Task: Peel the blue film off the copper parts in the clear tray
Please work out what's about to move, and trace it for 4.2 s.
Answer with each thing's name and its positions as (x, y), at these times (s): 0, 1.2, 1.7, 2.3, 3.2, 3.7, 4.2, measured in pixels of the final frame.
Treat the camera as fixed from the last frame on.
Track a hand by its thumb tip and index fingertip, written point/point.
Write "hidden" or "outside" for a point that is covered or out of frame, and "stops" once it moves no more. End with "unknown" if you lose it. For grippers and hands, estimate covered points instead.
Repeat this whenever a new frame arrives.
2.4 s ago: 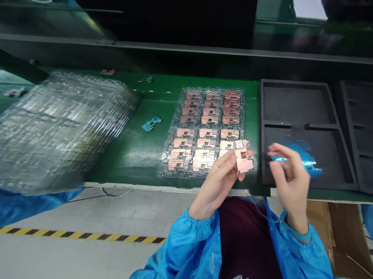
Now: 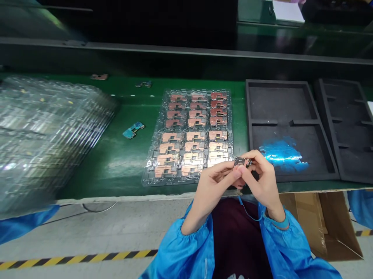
copper part: (242, 165) (237, 161) (211, 123) hidden hidden hidden hidden
copper part: (144, 84) (144, 84) (144, 84) (144, 84) (163, 71) (158, 77) (151, 61)
blue film piece: (147, 84) (147, 84) (147, 84) (147, 84) hidden hidden (153, 59)
left hand: (246, 170)/(245, 169) (236, 163)/(240, 168) (215, 121)/(216, 123) (221, 162)/(223, 151) (170, 86)/(172, 78) (174, 86)/(173, 81) (174, 82)/(172, 80)
right hand: (237, 167)/(239, 164) (244, 159)/(239, 166) (277, 146)/(270, 145) (275, 147)/(268, 147) unknown

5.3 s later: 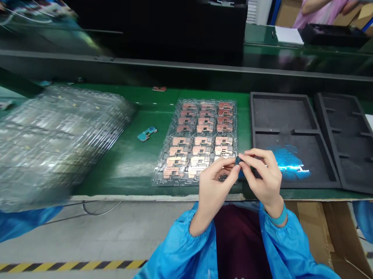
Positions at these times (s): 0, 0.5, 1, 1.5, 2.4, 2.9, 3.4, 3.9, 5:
copper part: (239, 164) (244, 168) (232, 159) (230, 153) (215, 146) (211, 145) (214, 148) (212, 148) (219, 156)
blue film piece: (238, 163) (240, 176) (234, 170) (254, 178) (279, 158) (278, 157) (278, 158) hidden hidden
left hand: (239, 167)/(240, 162) (237, 173)/(239, 167) (232, 159)/(232, 163) (229, 151)/(229, 151) (215, 150)/(211, 153) (211, 148)/(209, 151) (211, 151)/(208, 151) (209, 150)/(207, 153) (217, 160)/(207, 164)
right hand: (244, 162)/(238, 155) (246, 173)/(243, 169) (245, 180)/(238, 179) (260, 180)/(255, 183) (281, 158)/(279, 155) (279, 158)/(278, 152) (278, 158)/(277, 153) (277, 160)/(277, 152) (234, 164)/(235, 172)

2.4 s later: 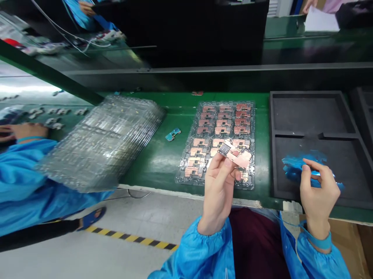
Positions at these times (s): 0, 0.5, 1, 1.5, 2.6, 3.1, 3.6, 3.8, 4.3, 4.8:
copper part: (235, 154) (232, 153) (234, 154) (232, 155) (239, 164) (243, 165) (243, 163) (242, 167) (195, 129) (223, 107)
left hand: (233, 155)/(230, 158) (230, 154)/(227, 155) (229, 155)/(227, 155) (228, 154)/(226, 157) (236, 167)/(225, 168) (239, 168)/(227, 162) (245, 165)/(236, 152) (241, 160)/(238, 155) (196, 127)/(201, 118) (226, 108)/(227, 109)
right hand: (306, 166)/(304, 162) (304, 166)/(303, 159) (303, 166)/(302, 159) (302, 169)/(302, 161) (254, 173)/(254, 180) (255, 170)/(255, 178) (250, 166)/(252, 179) (249, 167)/(253, 182) (279, 167)/(274, 163) (278, 165)/(273, 165)

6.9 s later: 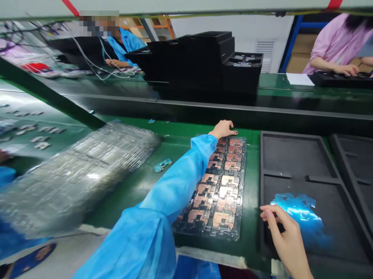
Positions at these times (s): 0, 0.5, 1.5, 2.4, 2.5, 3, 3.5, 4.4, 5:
copper part: (233, 129) (240, 125) hidden (229, 254) (226, 258) (206, 235) (222, 223) hidden hidden
copper part: (169, 122) (169, 122) (169, 122) (169, 122) (169, 122) (169, 122) (169, 122) (169, 122) (193, 119)
left hand: (235, 135)/(234, 129) (240, 126)/(239, 128) (226, 158)/(233, 162) (259, 219)/(250, 218) (257, 217)/(244, 223) (218, 206)/(221, 196) (224, 205)/(223, 197) (225, 223)/(227, 196) (201, 120)/(198, 116)
right hand: (267, 212)/(260, 212) (266, 213)/(258, 213) (267, 211)/(261, 211) (252, 207)/(260, 212) (257, 206)/(256, 212) (288, 209)/(278, 208) (284, 209)/(275, 209) (280, 215)/(273, 214) unknown

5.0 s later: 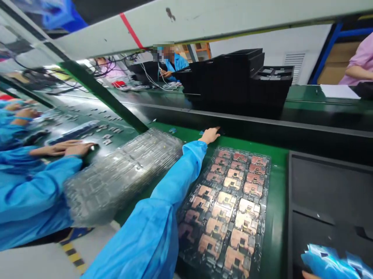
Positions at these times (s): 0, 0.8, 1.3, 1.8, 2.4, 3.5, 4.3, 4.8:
copper part: (218, 130) outside hidden hidden outside outside outside outside
blue film piece: hidden (268, 260) outside outside outside outside outside hidden
left hand: (225, 132)/(223, 127) outside/(270, 259) outside outside/(267, 278) outside (247, 278)/(255, 277) (255, 272)/(261, 258) outside/(258, 261)

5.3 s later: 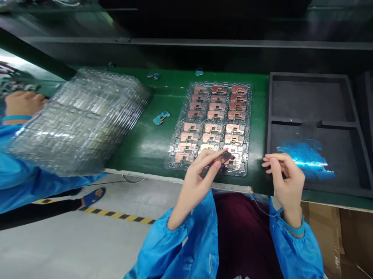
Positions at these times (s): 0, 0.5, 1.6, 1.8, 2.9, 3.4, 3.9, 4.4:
copper part: (225, 158) (233, 162) (228, 161) (228, 161) hidden hidden hidden hidden
copper part: (199, 73) (199, 73) (208, 43) (228, 90) (244, 172) (256, 179) (243, 166) (222, 153)
blue film piece: (199, 73) (199, 73) (209, 42) (228, 90) (242, 171) hidden hidden (269, 186)
left hand: (226, 161)/(230, 153) (230, 160)/(233, 161) (222, 59)/(220, 56) (255, 106)/(252, 103) (246, 164)/(248, 156) (244, 171)/(245, 161) (236, 156)/(238, 161) (233, 146)/(237, 146)

